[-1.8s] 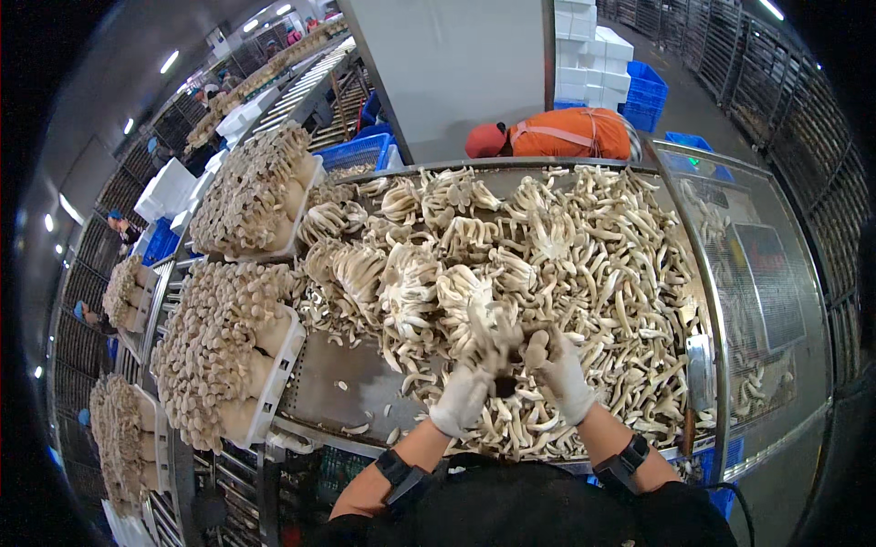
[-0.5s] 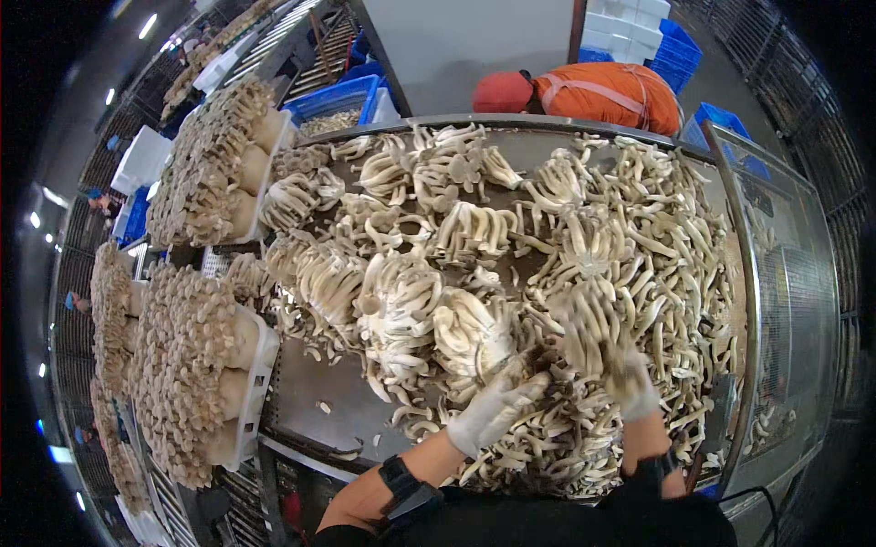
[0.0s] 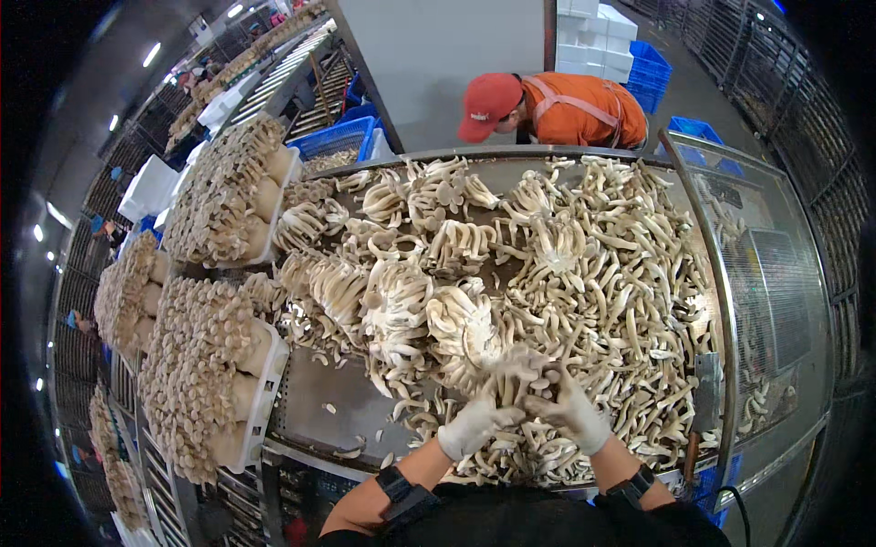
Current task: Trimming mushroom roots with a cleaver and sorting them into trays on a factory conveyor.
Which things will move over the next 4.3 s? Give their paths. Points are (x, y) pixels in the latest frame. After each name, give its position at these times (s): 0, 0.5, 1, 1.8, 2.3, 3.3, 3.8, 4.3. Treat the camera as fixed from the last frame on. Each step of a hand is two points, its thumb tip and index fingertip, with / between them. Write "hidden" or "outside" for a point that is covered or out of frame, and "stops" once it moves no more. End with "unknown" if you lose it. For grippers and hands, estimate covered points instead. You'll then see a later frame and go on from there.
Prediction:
small grey-capped mushroom bunch: (516, 372) (444, 378) (477, 399) (492, 398) (509, 391) (458, 370) (479, 368) (478, 378)
left hand: (517, 406)/(517, 370) (458, 402)/(461, 371) (495, 434)/(486, 388) (498, 428)/(472, 369) (515, 440)/(499, 373) (478, 407)/(472, 369) (500, 398)/(494, 363) (508, 397)/(511, 375)
right hand: (534, 399)/(539, 369) (511, 436)/(500, 405) (531, 411)/(535, 390) (520, 419)/(527, 382) (524, 413)/(528, 369) (532, 411)/(533, 379) (536, 394)/(535, 365) (542, 395)/(540, 367)

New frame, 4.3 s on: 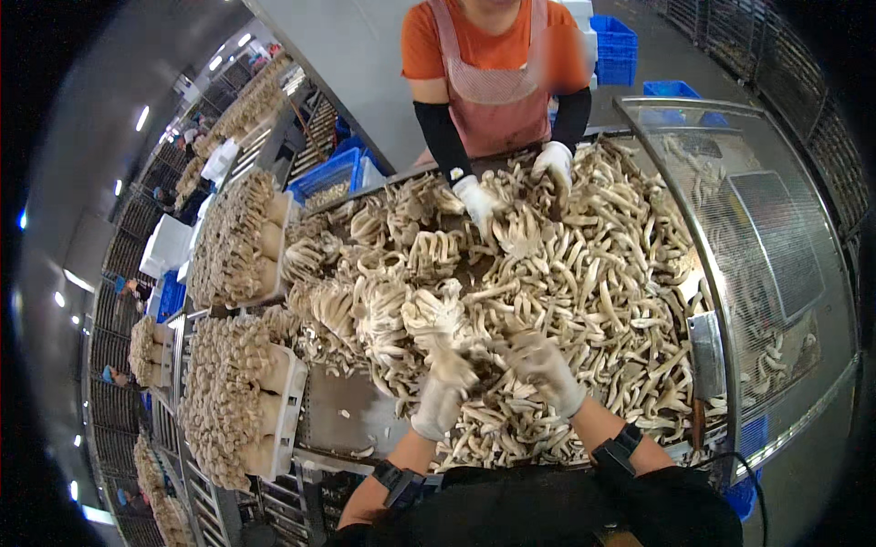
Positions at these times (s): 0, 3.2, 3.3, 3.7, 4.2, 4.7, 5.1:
cleaver with wooden handle: (706, 361) (703, 399) (690, 402) (615, 414) (468, 417) (468, 428) (471, 450)
white-rooted mushroom cluster: (435, 316) (446, 407) (466, 405) (435, 403) (426, 419) (423, 429) (425, 438)
left hand: (481, 383)/(485, 364) (453, 440)/(457, 409) (464, 441)/(468, 417) (446, 426)/(443, 400) (422, 419)/(403, 391) (424, 427)/(410, 396) (426, 434)/(418, 397)
right hand: (510, 378)/(504, 351) (695, 402)/(707, 391) (694, 428)/(706, 417) (683, 423)/(687, 415) (506, 453)/(512, 433) (504, 462)/(518, 449) (502, 490)/(511, 483)

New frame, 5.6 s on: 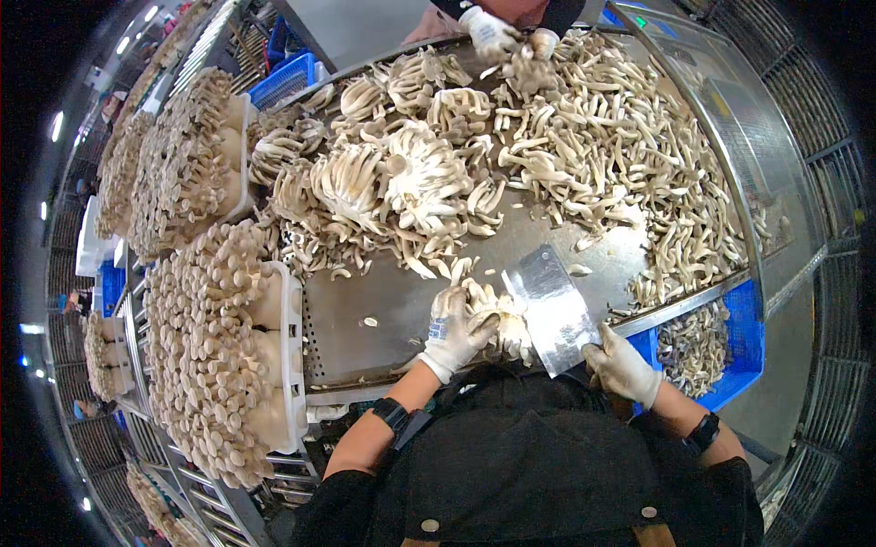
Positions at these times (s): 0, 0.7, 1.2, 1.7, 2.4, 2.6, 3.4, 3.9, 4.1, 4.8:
cleaver with wooden handle: (553, 312) (517, 309) (516, 292) (506, 281) (501, 284) (500, 288) (494, 285) (481, 247) (453, 288) (539, 249)
white-rooted mushroom cluster: (498, 321) (485, 302) (493, 286) (484, 287) (474, 288) (482, 293) (470, 291) (438, 274) (373, 382) (339, 434)
left hand: (494, 322)/(468, 290) (479, 306)/(455, 287) (469, 289)/(440, 263) (457, 283)/(461, 282) (453, 276)/(469, 269) (431, 259)/(425, 245) (433, 254)/(466, 251) (451, 295)/(414, 271) (381, 399)/(373, 384) (320, 435)/(324, 432)
right hand: (583, 349)/(582, 332) (547, 340)/(540, 329) (534, 325)/(531, 316) (510, 325)/(512, 313) (509, 339)/(507, 319) (518, 337)/(512, 317) (506, 327)/(499, 312) (536, 316)/(525, 297) (514, 330)/(510, 310) (579, 281)/(569, 265)

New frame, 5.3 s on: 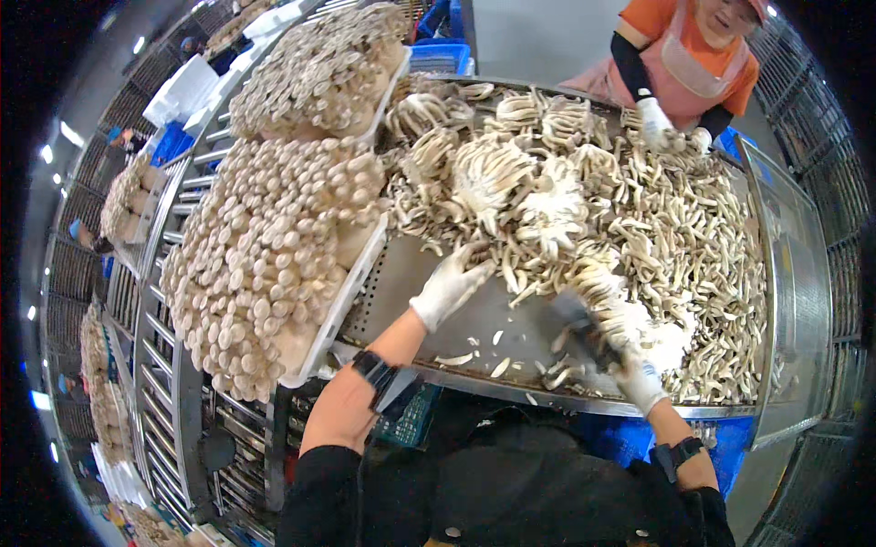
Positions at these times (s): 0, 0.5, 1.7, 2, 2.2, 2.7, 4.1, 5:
cleaver with wooden handle: (582, 331) (651, 260) (604, 189) (605, 209) (600, 201) (583, 200) (542, 251) (485, 301)
large white-rooted mushroom cluster: (553, 205) (584, 199) (583, 226) (565, 234) (559, 234) (533, 239) (532, 276) (390, 421)
left hand: (491, 266)/(485, 247) (557, 245)/(552, 198) (583, 231)/(568, 202) (557, 215)/(547, 211) (543, 215)/(542, 214) (518, 213)/(520, 211) (508, 255)/(504, 243) (390, 410)/(392, 413)
right hand: (614, 368)/(620, 361) (670, 317)/(673, 309) (621, 255)/(623, 242) (608, 270)/(607, 254) (593, 270)/(595, 253) (571, 261)/(569, 256) (573, 296)/(555, 296) (555, 330)/(542, 318)

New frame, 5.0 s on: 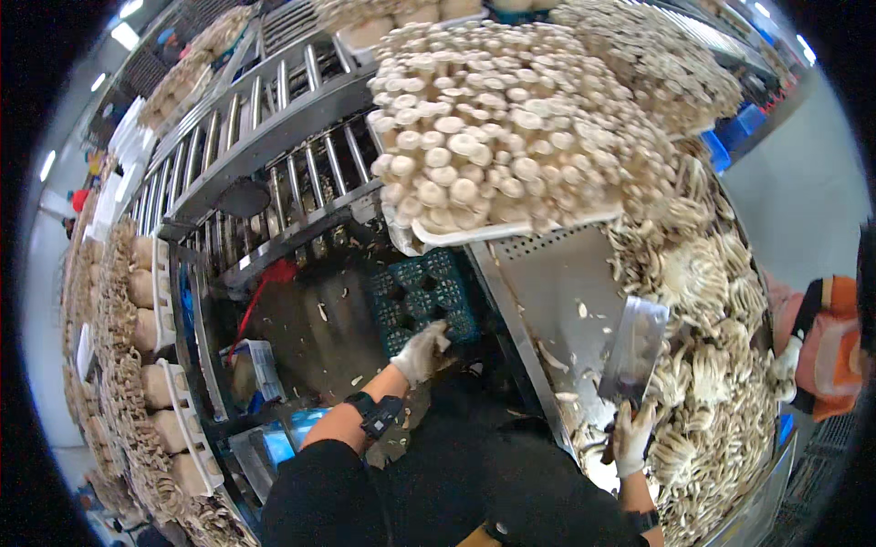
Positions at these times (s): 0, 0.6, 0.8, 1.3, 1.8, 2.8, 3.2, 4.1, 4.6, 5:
cleaver with wooden handle: (634, 353) (613, 313) (598, 310) (620, 366) (637, 418) outside stops
large white-rooted mushroom cluster: (441, 342) (364, 242) hidden hidden hidden hidden hidden hidden hidden hidden
trimmed grey-capped mushroom bunch: hidden hidden hidden hidden hidden (664, 459) (652, 457) (592, 456) (641, 442) (636, 449)
left hand: (448, 333)/(444, 336) (368, 236)/(386, 237) (396, 276)/(402, 262) (468, 343)/(466, 307) (515, 384)/(528, 356) (653, 463)/(681, 443) (636, 458)/(670, 444) (572, 460)/(603, 452) (644, 441)/(653, 433) (638, 446)/(645, 441)
right hand: (625, 413)/(633, 398) (615, 368)/(626, 356) (598, 370)/(611, 357) (593, 350)/(601, 340) (632, 462)/(635, 454) (642, 504)/(647, 496) (645, 532)/(646, 527) (586, 470)/(613, 459) (624, 459)/(638, 444) (624, 466)/(630, 461)

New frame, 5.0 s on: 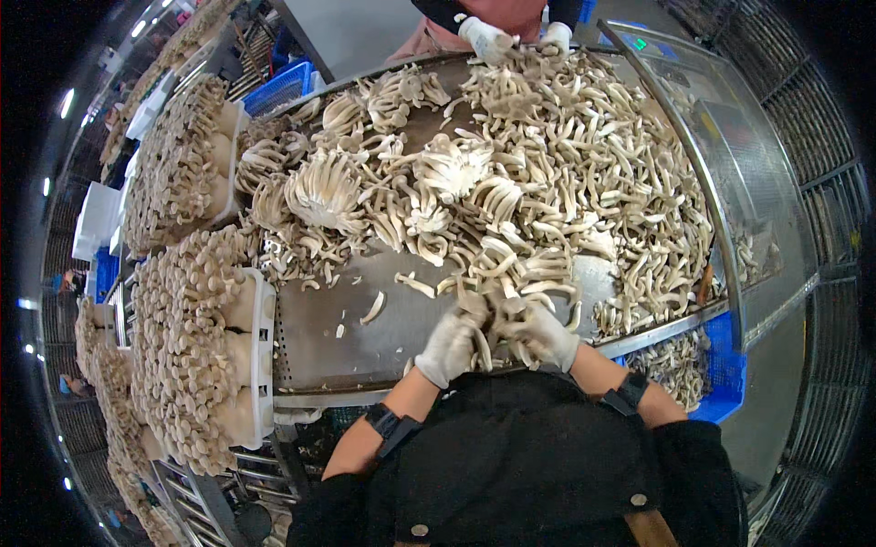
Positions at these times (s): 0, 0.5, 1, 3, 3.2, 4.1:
trimmed grey-capped mushroom bunch: (486, 315) (507, 329) hidden hidden hidden hidden
small bunch of mushroom stems: (500, 260) (505, 243) (503, 258) (490, 291) (549, 325) (539, 258)
left hand: (479, 314)/(484, 297) (505, 267)/(512, 248) (506, 280)/(502, 264) (492, 302)/(501, 293) (528, 337)/(533, 341) (529, 277)/(531, 272)
right hand: (503, 333)/(499, 325) (533, 340)/(521, 312) (533, 282)/(525, 257) (603, 335)/(603, 312) (549, 328)/(546, 308) (544, 265)/(540, 250)

